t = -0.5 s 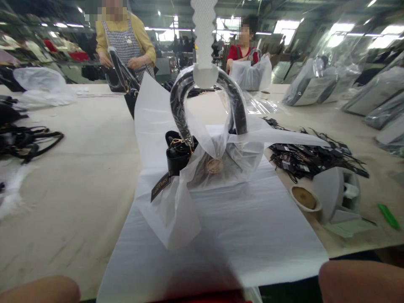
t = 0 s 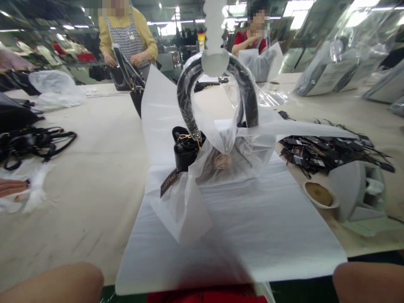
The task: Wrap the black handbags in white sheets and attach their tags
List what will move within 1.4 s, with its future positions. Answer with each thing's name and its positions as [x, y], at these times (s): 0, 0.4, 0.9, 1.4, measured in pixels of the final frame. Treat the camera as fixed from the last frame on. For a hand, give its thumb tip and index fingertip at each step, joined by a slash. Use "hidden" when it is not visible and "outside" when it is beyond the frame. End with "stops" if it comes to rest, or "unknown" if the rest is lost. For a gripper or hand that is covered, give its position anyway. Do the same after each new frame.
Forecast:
white wrapping sheet: [211, 168] [211, 168] [213, 159] hidden

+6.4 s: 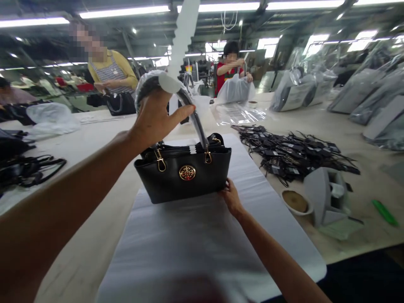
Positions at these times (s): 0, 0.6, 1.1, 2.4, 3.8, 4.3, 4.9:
black handbag with gold emblem: [184, 173] [195, 168] [195, 167] [195, 167] [198, 171] stops
white wrapping sheet: [205, 227] [205, 227] [205, 227] [205, 227] [205, 227] [205, 214] [205, 200]
left hand: [200, 108]/[181, 96] [212, 110]/[194, 97] [206, 133]/[199, 113] unknown
right hand: [219, 190]/[221, 176] [228, 186]/[226, 175] [248, 186]/[248, 177] unknown

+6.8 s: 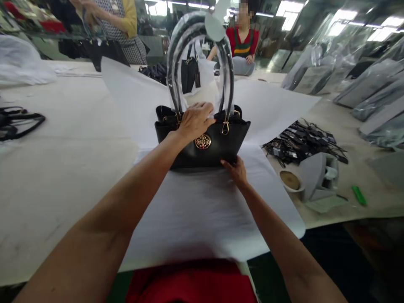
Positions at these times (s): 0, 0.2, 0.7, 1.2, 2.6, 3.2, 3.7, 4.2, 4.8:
white wrapping sheet: [202, 181] [203, 180] [201, 179] [201, 181] [205, 182] [205, 178] [209, 145] [201, 135] [202, 137]
left hand: [214, 119]/[212, 116] [213, 119]/[212, 116] [213, 119]/[211, 116] [212, 120]/[210, 117] [211, 120]/[209, 117] [211, 120]/[212, 114] [206, 103]/[208, 106] [203, 101]/[206, 101] [216, 138]/[211, 114]
right hand: [222, 160]/[229, 153] [229, 167]/[235, 158] [286, 176]/[285, 179] [200, 251]/[195, 236] [190, 251]/[190, 224] [219, 198]/[210, 195] [221, 111]/[215, 112] [212, 99]/[206, 101] [201, 91]/[210, 95]

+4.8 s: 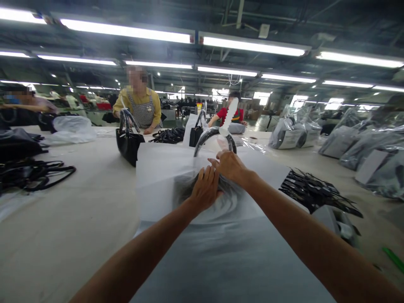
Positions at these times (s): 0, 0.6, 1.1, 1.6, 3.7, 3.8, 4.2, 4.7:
piece of clear tape: hidden hidden hidden hidden [361, 279] [366, 296] [253, 224] [210, 180]
left hand: [222, 191]/[217, 172] [223, 185]/[218, 171] [220, 182]/[218, 177] [210, 187]/[214, 179] [212, 184]/[210, 187] [211, 186]/[211, 188] [210, 194]/[214, 185] [207, 197]/[211, 190]
right hand: [210, 158]/[216, 160] [214, 165]/[214, 167] [216, 169]/[214, 170] [218, 183]/[212, 179] [367, 283]/[366, 294] [370, 290]/outside [255, 227]/[256, 232] [210, 180]/[212, 187]

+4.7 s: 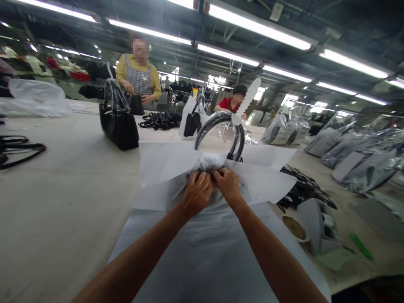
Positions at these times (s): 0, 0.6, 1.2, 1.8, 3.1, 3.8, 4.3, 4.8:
black hang tag: hidden hidden hidden hidden [228, 235] [213, 233] [224, 241] [224, 263]
left hand: [210, 187]/[213, 180] [207, 181]/[212, 169] [210, 179]/[209, 174] [217, 230]/[216, 222] [224, 252]/[226, 239] [207, 219]/[208, 226] [206, 230]/[205, 234] [201, 218]/[200, 212]
right hand: [212, 170]/[213, 177] [214, 172]/[217, 184] [227, 204]/[229, 215] [281, 206]/[278, 204] [230, 228]/[226, 220] [219, 232]/[216, 222] [202, 235]/[198, 244] [207, 236]/[208, 248]

